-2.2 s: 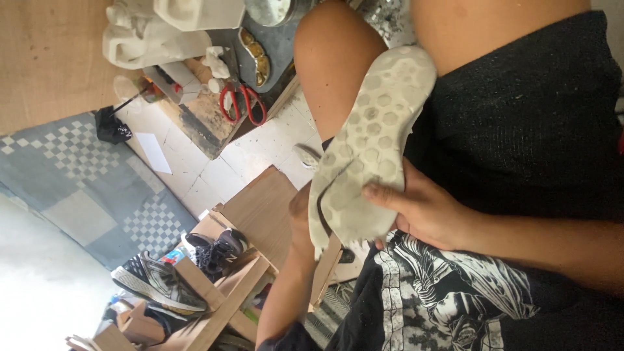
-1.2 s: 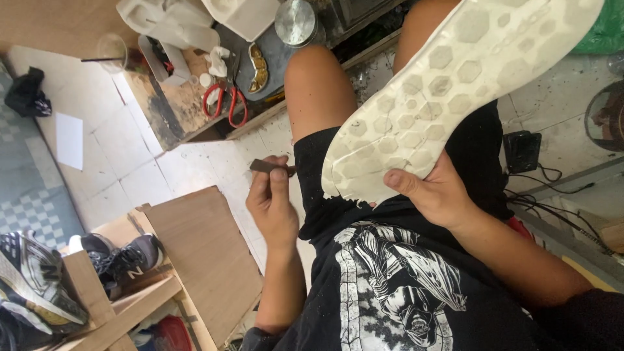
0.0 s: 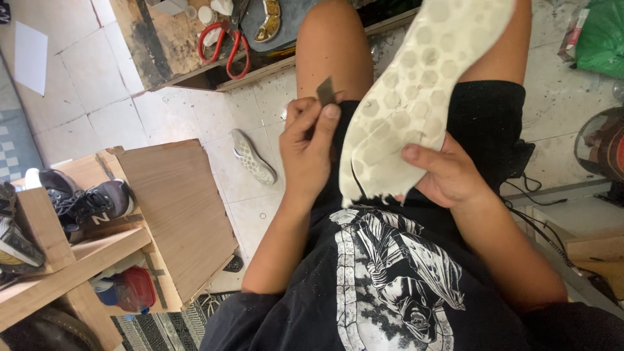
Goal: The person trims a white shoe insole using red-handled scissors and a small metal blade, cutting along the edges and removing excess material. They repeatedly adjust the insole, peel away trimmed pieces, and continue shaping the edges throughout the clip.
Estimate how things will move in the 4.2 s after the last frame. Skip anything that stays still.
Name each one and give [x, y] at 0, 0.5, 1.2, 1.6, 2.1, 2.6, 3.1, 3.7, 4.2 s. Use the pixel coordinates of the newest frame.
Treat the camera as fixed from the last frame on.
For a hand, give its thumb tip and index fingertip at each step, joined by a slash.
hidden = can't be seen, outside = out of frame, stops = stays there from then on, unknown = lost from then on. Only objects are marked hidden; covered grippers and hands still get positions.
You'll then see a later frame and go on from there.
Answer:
white hexagon-patterned shoe sole: [414, 83] [407, 75] [418, 89] [403, 96] [404, 108] [421, 112] [419, 107] [409, 103] [418, 94]
small metal blade: [327, 95] [332, 114] [351, 114] [348, 117] [366, 85] [397, 93] [347, 94] [271, 84] hidden
left hand: [332, 106]/[333, 89] [332, 128]/[323, 112] [347, 129]/[344, 121] [340, 128]/[347, 125] [359, 103]/[359, 84] [383, 108]/[387, 89] [337, 106]/[337, 100] [270, 95]/[262, 83] [245, 34]/[245, 21]
right hand: [403, 155]/[390, 128] [428, 151]/[420, 132] [432, 150]/[420, 128] [428, 168]/[409, 141] [416, 185]/[402, 129] [436, 123]/[416, 105] [428, 112]/[418, 96] [425, 117]/[419, 95] [420, 123]/[413, 98]

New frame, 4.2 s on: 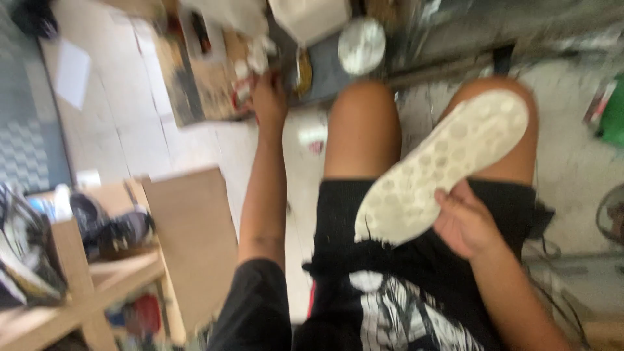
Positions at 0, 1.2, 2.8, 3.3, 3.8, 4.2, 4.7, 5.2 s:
white hexagon-patterned shoe sole: [439, 164] [455, 183] [386, 194] [364, 193] [355, 202] [355, 201] [344, 216] [348, 204]
red-handled scissors: [244, 93] [276, 205] [312, 265] [336, 267] stops
left hand: [274, 82]/[275, 71] [290, 198]/[285, 171] [309, 251]/[324, 245] [354, 285]/[346, 252] [358, 290]/[345, 243] [358, 280]/[352, 254] [361, 289]/[352, 253] [357, 275]/[345, 255]
right hand: [440, 194]/[433, 165] [462, 213]/[469, 160] [385, 192]/[381, 158] [385, 193]/[377, 167] [375, 198]/[363, 176] [372, 197]/[361, 180] [365, 208]/[348, 186] [370, 196]/[357, 180]

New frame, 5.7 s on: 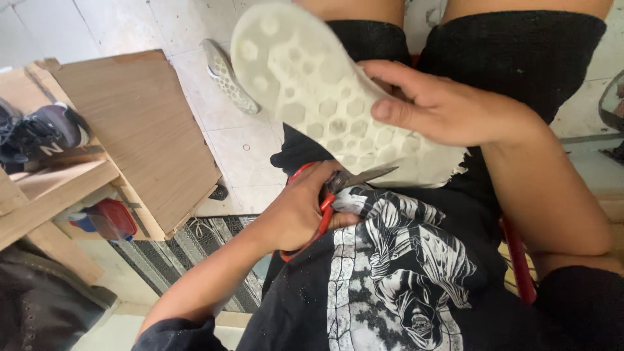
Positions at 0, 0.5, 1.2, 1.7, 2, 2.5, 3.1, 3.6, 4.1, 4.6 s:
white hexagon-patterned shoe sole: [343, 117] [351, 111] [347, 115] [354, 100] [354, 103] [352, 107] outside outside outside [567, 52]
red-handled scissors: [329, 195] [335, 196] [337, 196] [336, 187] [338, 187] [339, 191] [313, 169] [344, 148] [365, 144] [376, 146]
left hand: [361, 223]/[350, 176] [364, 208]/[340, 191] [373, 211]/[351, 185] [370, 202]/[336, 190] [376, 232]/[353, 171] [376, 216]/[352, 190] [351, 203]/[321, 143] [363, 176]/[354, 138] [364, 164]/[398, 131] [439, 182]/[435, 158]
right hand: [377, 111]/[352, 71] [384, 101]/[359, 70] [382, 106]/[352, 73] [389, 86]/[369, 61] [391, 93]/[367, 67] [388, 97]/[363, 73] outside outside outside [504, 140]/[572, 16]

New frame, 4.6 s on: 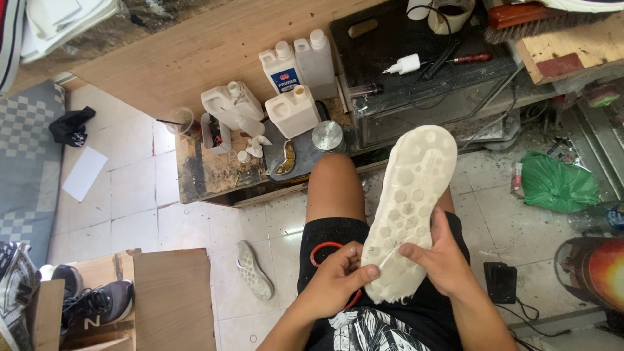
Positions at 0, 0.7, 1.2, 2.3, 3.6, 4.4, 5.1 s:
white hexagon-patterned shoe sole: [409, 210] [399, 234] [479, 190] [470, 197] [474, 199] [551, 292] [532, 226]
red-handled scissors: [339, 273] [339, 273] [339, 273] [339, 273] [339, 273] [383, 293] [402, 303]
curved white strip of sole: hidden [351, 270] [274, 234] [296, 211] [273, 189] hidden hidden
left hand: [377, 270]/[376, 262] [371, 283]/[367, 276] [274, 233]/[277, 225] [278, 216]/[276, 210] [261, 220]/[264, 218] [386, 208]/[387, 184] [372, 309]/[380, 274]
right hand: [402, 247]/[416, 202] [409, 272]/[402, 234] [465, 217]/[476, 179] [443, 231]/[456, 197] [444, 238]/[461, 205] outside/[537, 280] [495, 264]/[514, 225]

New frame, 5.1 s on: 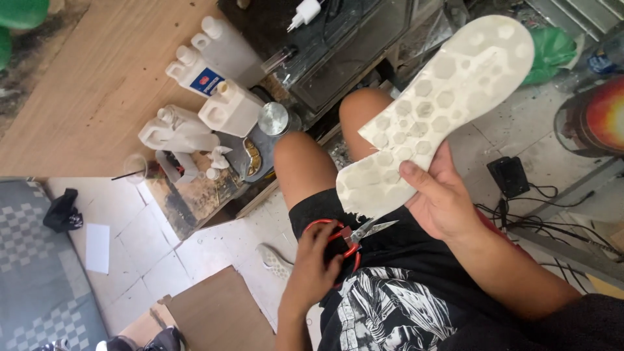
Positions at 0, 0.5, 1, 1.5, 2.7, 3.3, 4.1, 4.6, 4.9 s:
white hexagon-patterned shoe sole: [429, 113] [423, 119] [412, 122] [389, 126] [358, 154] [333, 164] [320, 183] [326, 185] [335, 192]
small metal blade: [214, 165] [214, 165] [214, 165] [214, 165] [214, 165] [198, 169] [294, 199] [283, 180] [276, 167]
red-handled scissors: [345, 239] [340, 243] [304, 251] [321, 234] [327, 221] stops
left hand: [340, 254]/[335, 220] [342, 262]/[344, 223] [318, 252]/[304, 223] [339, 243]/[320, 209] [223, 182]/[224, 177] [210, 172]/[210, 168] [301, 218]/[299, 227] [286, 208]/[291, 207] [279, 187]/[285, 182]
right hand: [408, 166]/[418, 120] [405, 167]/[413, 122] [397, 172]/[405, 127] [385, 177]/[385, 134] [367, 181]/[360, 155] [335, 172]/[335, 161] [317, 202]/[311, 194] [321, 209]/[315, 201] [335, 214]/[325, 203]

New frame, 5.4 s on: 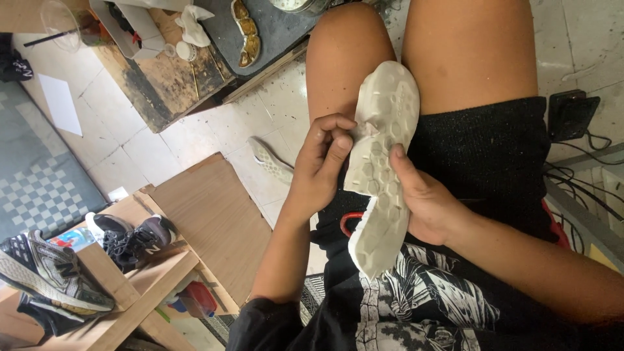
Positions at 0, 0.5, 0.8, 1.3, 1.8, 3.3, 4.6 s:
white hexagon-patterned shoe sole: [384, 161] [399, 117] [460, 85] [445, 86] [442, 83] [437, 95] [437, 95]
small metal blade: [353, 132] [298, 132] [326, 135] [368, 109] [375, 102] [381, 113] [379, 128]
left hand: [340, 135]/[347, 119] [290, 138]/[302, 133] [323, 146]/[321, 141] [372, 122]/[371, 114] [373, 112]/[377, 99] [381, 123]/[374, 122] [379, 141]/[376, 138]
right hand: [398, 147]/[361, 156] [392, 158]/[391, 120] [418, 134]/[429, 92] [413, 126]/[441, 83] [412, 128]/[438, 84] [413, 131]/[449, 89] [411, 128]/[445, 94]

